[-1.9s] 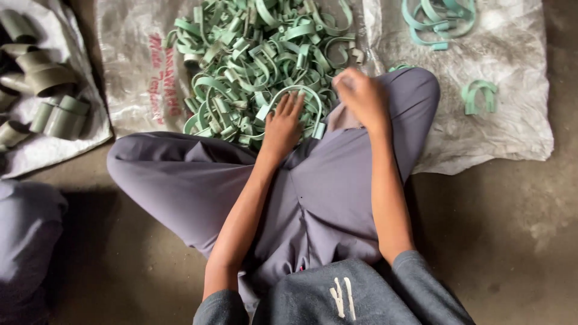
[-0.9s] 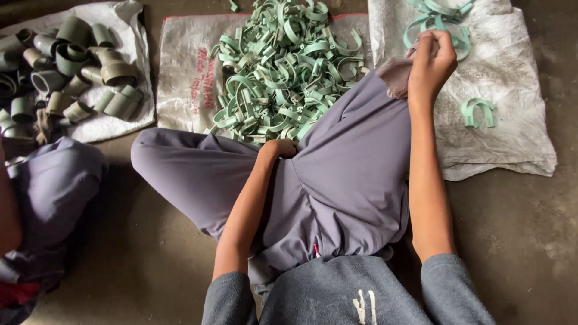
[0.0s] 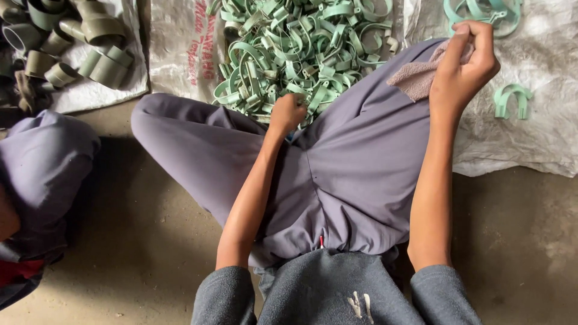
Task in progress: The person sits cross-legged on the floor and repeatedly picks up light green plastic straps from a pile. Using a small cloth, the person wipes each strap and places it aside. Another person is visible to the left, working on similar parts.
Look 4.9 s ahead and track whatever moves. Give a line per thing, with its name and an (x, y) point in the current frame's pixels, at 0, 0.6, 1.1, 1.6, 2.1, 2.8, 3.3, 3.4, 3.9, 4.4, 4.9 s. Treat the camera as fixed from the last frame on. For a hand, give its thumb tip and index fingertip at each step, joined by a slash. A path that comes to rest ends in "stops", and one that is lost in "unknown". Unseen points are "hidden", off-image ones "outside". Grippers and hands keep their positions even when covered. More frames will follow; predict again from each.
small pinkish cloth: (417, 78) (400, 83) (392, 92) (381, 99) (385, 96) (365, 71) (317, 87) (317, 85) (334, 70) stops
light green curved plastic strap: hidden hidden hidden hidden hidden (256, 50) (281, 49) (284, 50) (311, 26) (308, 22) (298, 30)
left hand: (299, 110)/(305, 99) (282, 139)/(284, 141) (278, 124)/(290, 122) (250, 119)/(253, 109) (274, 90)/(259, 79) (266, 57)/(265, 50) (291, 63)/(298, 54) (291, 62)/(299, 58) (294, 60)/(287, 28) (297, 57)/(279, 35) (292, 61)/(278, 43)
right hand: (467, 31)/(453, 31) (441, 32)/(429, 31) (435, 42)/(424, 41) (418, 52)/(410, 50) (420, 50)/(411, 50) (388, 24)/(379, 27) (296, 57)/(296, 63) (294, 57)/(294, 63) (322, 34)/(310, 43) (318, 37)/(309, 45) (337, 44)/(330, 45)

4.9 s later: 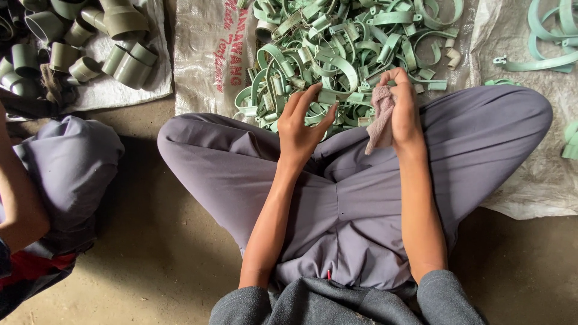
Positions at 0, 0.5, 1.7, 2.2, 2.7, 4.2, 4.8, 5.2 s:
small pinkish cloth: (381, 116) (350, 112) (349, 124) (365, 119) (389, 110) (339, 125) (341, 125) (351, 123)
light green curved plastic strap: (346, 70) (353, 75) (351, 83) (349, 84) (358, 80) (344, 81) (344, 91) (343, 84)
left hand: (334, 103)/(320, 85) (343, 115)/(335, 97) (343, 117)/(336, 100) (341, 117)/(332, 99) (337, 117)/(324, 97) (330, 107)/(322, 106) (334, 106)/(326, 104) (335, 107)/(326, 99)
right hand: (391, 83)/(381, 81) (340, 101)/(338, 93) (343, 103)/(338, 108) (362, 96)/(357, 105) (392, 81)/(388, 78) (341, 102)/(333, 100) (348, 102)/(339, 95) (356, 92)/(349, 88)

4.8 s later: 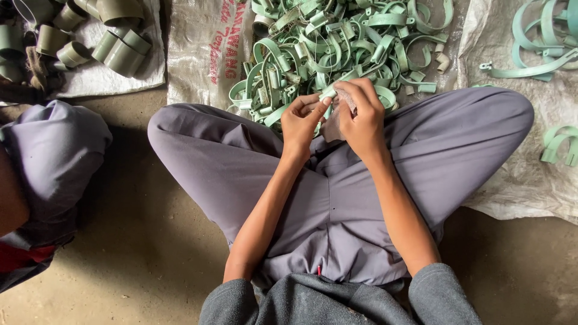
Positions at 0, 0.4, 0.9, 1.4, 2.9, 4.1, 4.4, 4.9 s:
small pinkish cloth: (336, 116) (346, 114) (349, 119) (367, 106) (393, 103) (368, 110) (352, 107) (353, 110)
light green curved plastic strap: (340, 85) (339, 77) (348, 73) (341, 70) (368, 78) (350, 97) (341, 95) (342, 93)
left hand: (329, 98)/(321, 97) (330, 99)/(322, 92) (334, 102)/(322, 90) (320, 96)/(320, 89) (331, 109)/(327, 99) (343, 113)/(344, 96) (340, 111)/(338, 100) (340, 111)/(338, 102)
right hand: (344, 94)/(336, 85) (353, 83)/(345, 78) (358, 91)/(342, 92) (374, 81)/(372, 78) (405, 79)/(400, 89) (375, 89)/(367, 86) (355, 96)/(347, 89) (351, 99)/(342, 100)

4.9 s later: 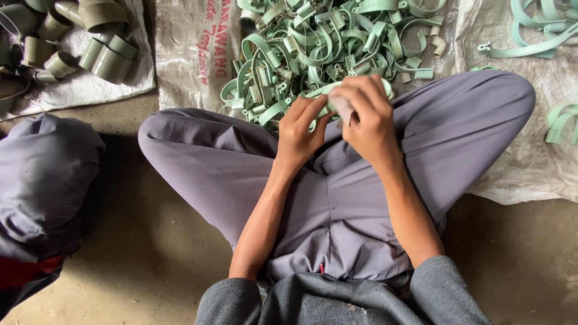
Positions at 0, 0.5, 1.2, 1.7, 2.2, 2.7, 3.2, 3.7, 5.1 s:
small pinkish cloth: (343, 107) (356, 104) (347, 113) (362, 96) (362, 96) (362, 96) (358, 88) (371, 74) (319, 99)
light green curved plastic strap: (332, 88) (340, 99) (331, 93) (327, 87) (327, 103) (325, 86) (321, 73) (305, 69) (320, 73)
left hand: (331, 107)/(329, 97) (334, 109)/(331, 97) (331, 109)/(328, 99) (321, 98)/(312, 83) (310, 109)/(309, 92) (307, 96)/(304, 76) (309, 92)/(306, 71) (299, 91)/(290, 72) (312, 97)/(309, 82)
right hand: (342, 95)/(331, 96) (362, 82)/(347, 89) (346, 88)/(339, 99) (217, 220)/(208, 215) (242, 178)/(246, 155) (335, 94)/(339, 71) (348, 89)/(375, 56) (363, 61)/(368, 50) (317, 101)/(310, 98)

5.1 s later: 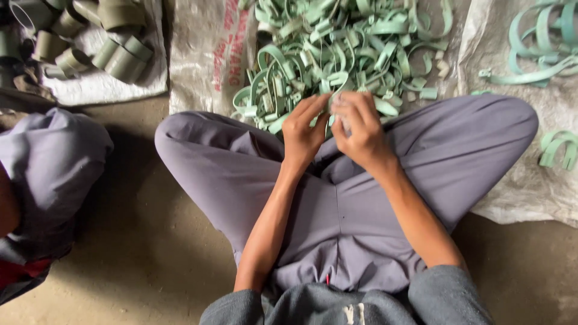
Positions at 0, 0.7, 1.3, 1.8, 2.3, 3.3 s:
small pinkish cloth: (340, 110) (344, 106) (338, 114) (348, 107) (392, 95) (372, 113)
light green curved plastic strap: (340, 87) (332, 90) (333, 100) (339, 96) (347, 100) (347, 106)
left hand: (329, 108)/(329, 94) (329, 109)/(327, 95) (328, 111)/(331, 97) (332, 114)/(331, 98) (333, 113)/(333, 97) (342, 114)/(343, 98)
right hand: (338, 112)/(332, 109) (341, 102)/(336, 107) (337, 113)/(328, 114) (346, 109)/(338, 109) (390, 87)/(395, 75) (361, 99)/(362, 94)

